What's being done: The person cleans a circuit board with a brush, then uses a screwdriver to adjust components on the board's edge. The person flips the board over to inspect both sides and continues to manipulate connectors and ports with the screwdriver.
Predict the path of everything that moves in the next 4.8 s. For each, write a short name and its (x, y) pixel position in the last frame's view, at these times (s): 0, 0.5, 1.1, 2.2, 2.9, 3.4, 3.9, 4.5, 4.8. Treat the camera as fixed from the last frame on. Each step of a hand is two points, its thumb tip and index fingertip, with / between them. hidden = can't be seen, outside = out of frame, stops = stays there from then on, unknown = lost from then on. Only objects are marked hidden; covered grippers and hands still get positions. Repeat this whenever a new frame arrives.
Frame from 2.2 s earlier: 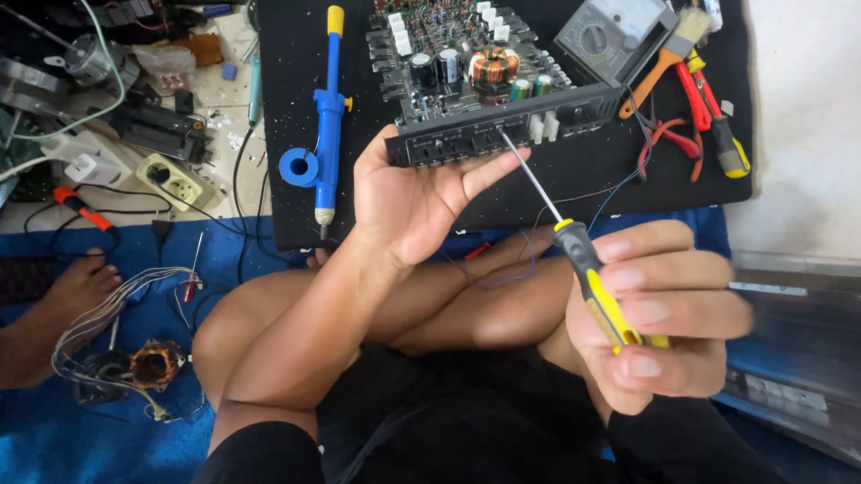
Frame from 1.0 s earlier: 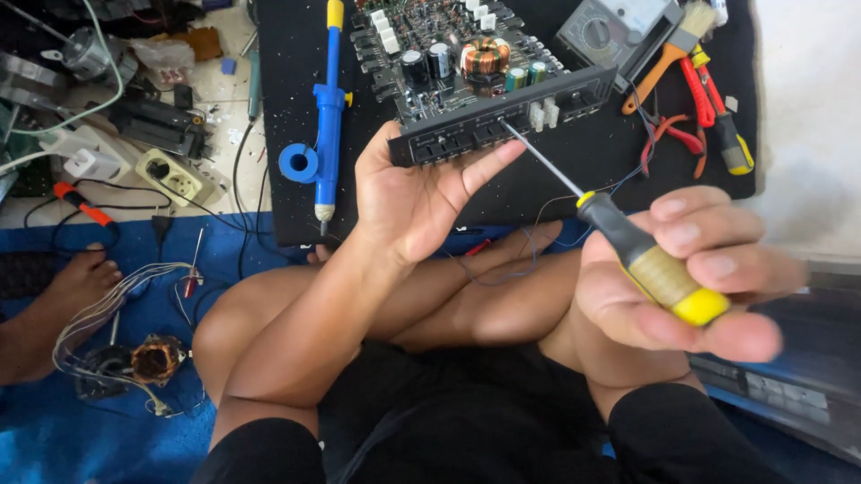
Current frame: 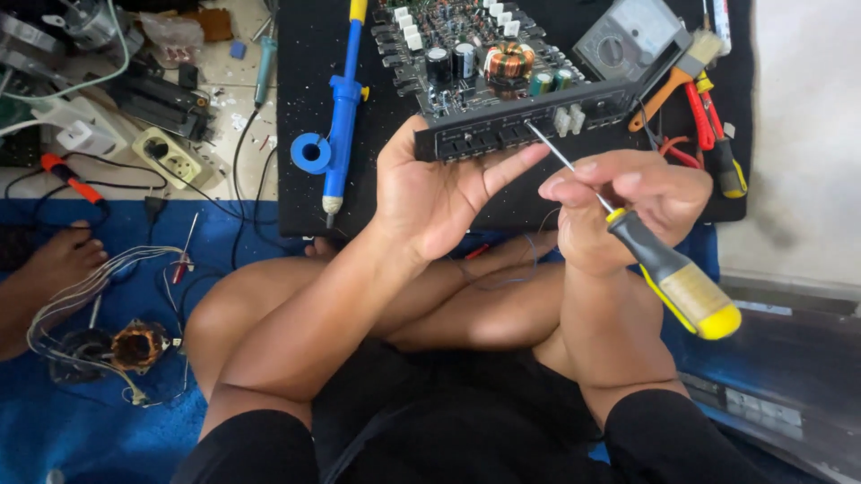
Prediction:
black and yellow screwdriver: (638, 239) (656, 221) (622, 241) (773, 220) (748, 199) (749, 202) (739, 198) (732, 203) (733, 204)
left hand: (439, 118)/(501, 94) (436, 121)/(502, 96) (441, 118)/(506, 93) (431, 117)/(500, 83) (426, 119)/(491, 79) (423, 118)/(488, 80) (422, 118)/(488, 84) (425, 119)/(492, 81) (426, 118)/(500, 80)
right hand: (567, 184)/(636, 182) (580, 181)/(605, 180) (565, 185)/(596, 189) (696, 164)/(760, 168) (686, 151)/(735, 151) (688, 151)/(736, 149) (675, 136)/(805, 154) (676, 148)/(685, 140) (689, 150)/(844, 229)

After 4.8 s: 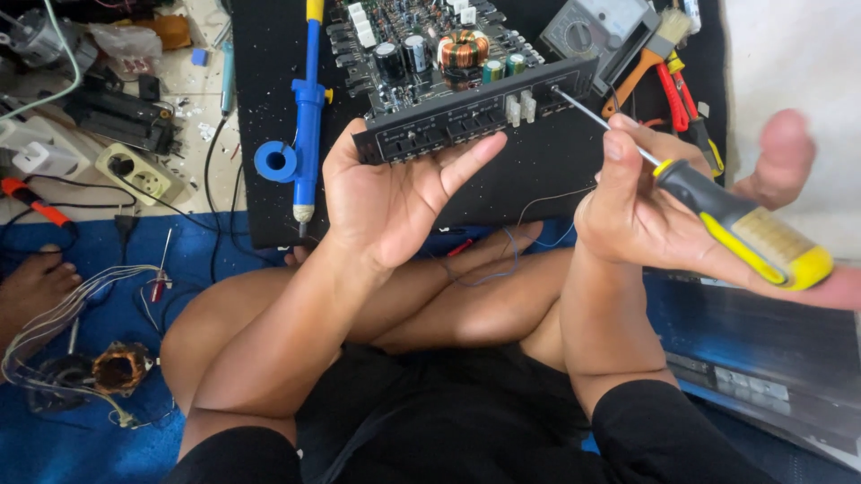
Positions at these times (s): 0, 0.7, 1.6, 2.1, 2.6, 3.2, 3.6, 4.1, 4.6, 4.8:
amplifier circuit board: (440, 63) (434, 57) (377, 69) (336, 122) (355, 127) (373, 142) (389, 143) (407, 153) stops
black and yellow screwdriver: (689, 187) (675, 190) (565, 274) (439, 343) (455, 331) (462, 308) (477, 309) (483, 301) stops
left hand: (381, 121)/(452, 78) (376, 118)/(436, 78) (246, 161)/(418, 85) (390, 153)/(415, 148) (416, 170)/(434, 163) (432, 184)/(439, 180) (443, 189)/(455, 188) (451, 194)/(462, 186) stops
right hand: (644, 137)/(793, 205) (750, 341)/(825, 274) (622, 302)/(674, 280) (475, 344)/(514, 342) (482, 343)/(497, 304) (491, 309)/(486, 285) (507, 297)/(490, 268) (504, 290)/(489, 269) (508, 313)/(493, 272) (508, 289)/(494, 268)

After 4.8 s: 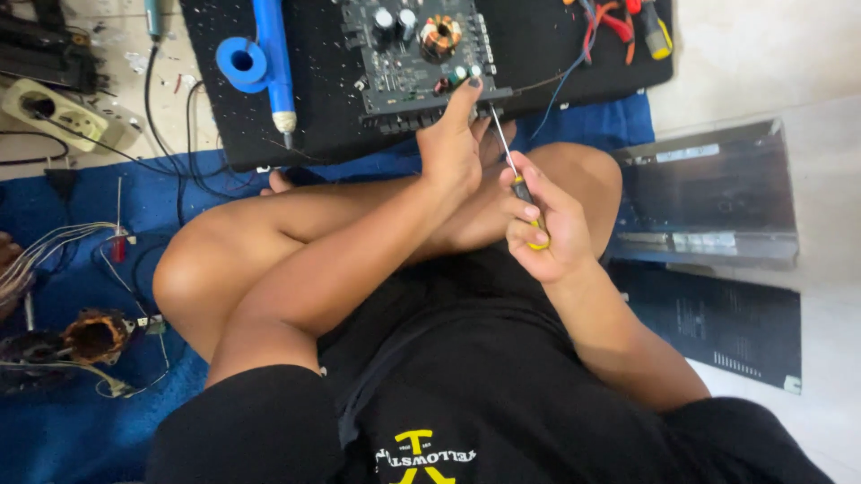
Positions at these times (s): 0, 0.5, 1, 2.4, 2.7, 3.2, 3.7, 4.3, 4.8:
amplifier circuit board: (420, 46) (421, 48) (428, 59) (421, 22) (431, 16) outside outside outside outside
black and yellow screwdriver: (519, 186) (520, 184) (517, 173) (525, 168) (526, 175) (569, 61) (535, 23) stops
left hand: (471, 88)/(467, 79) (472, 84)/(477, 83) (473, 85)/(476, 85) (487, 78)/(471, 81) (491, 74)/(477, 82) (482, 83)/(481, 70) (485, 80)/(482, 66) (481, 74)/(484, 62) (475, 80)/(480, 72)
right hand: (535, 175)/(518, 157) (532, 193)/(519, 156) (505, 183)/(511, 158) (522, 181)/(527, 162) (530, 181)/(530, 163) (576, 80)/(582, 46) outside outside outside

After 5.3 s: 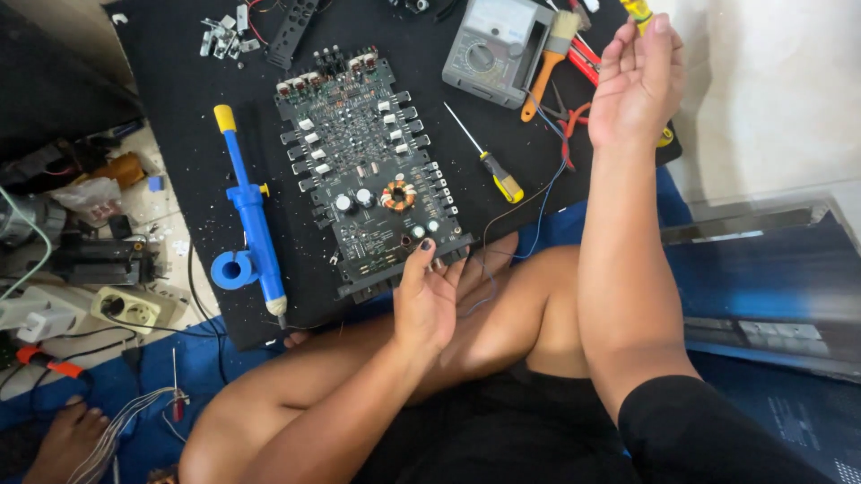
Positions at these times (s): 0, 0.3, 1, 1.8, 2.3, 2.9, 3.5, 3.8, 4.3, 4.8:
amplifier circuit board: (363, 169) (363, 170) (362, 172) (364, 180) (376, 216) (371, 219) (374, 219) (378, 219) (385, 215) (384, 212)
translucent yellow tester screwdriver: (636, 11) (622, 17) (620, 22) (576, 57) (532, 277) (470, 268) (468, 261) (474, 269) (475, 279) (481, 265)
left hand: (427, 250)/(433, 235) (426, 250)/(432, 234) (426, 250)/(432, 237) (425, 248)/(432, 235) (402, 232)/(423, 216) (403, 233)/(418, 220) (406, 233)/(426, 222) (411, 231)/(428, 224) (425, 231)/(442, 220) (423, 229)/(443, 219)
right hand: (662, 33)/(656, 25) (663, 36)/(652, 30) (660, 39)/(646, 31) (621, 66)/(611, 53) (551, 316)/(516, 285) (487, 293)/(486, 277) (483, 278)/(481, 268) (490, 274)/(479, 269) (470, 292)/(474, 279) (486, 270)/(481, 255)

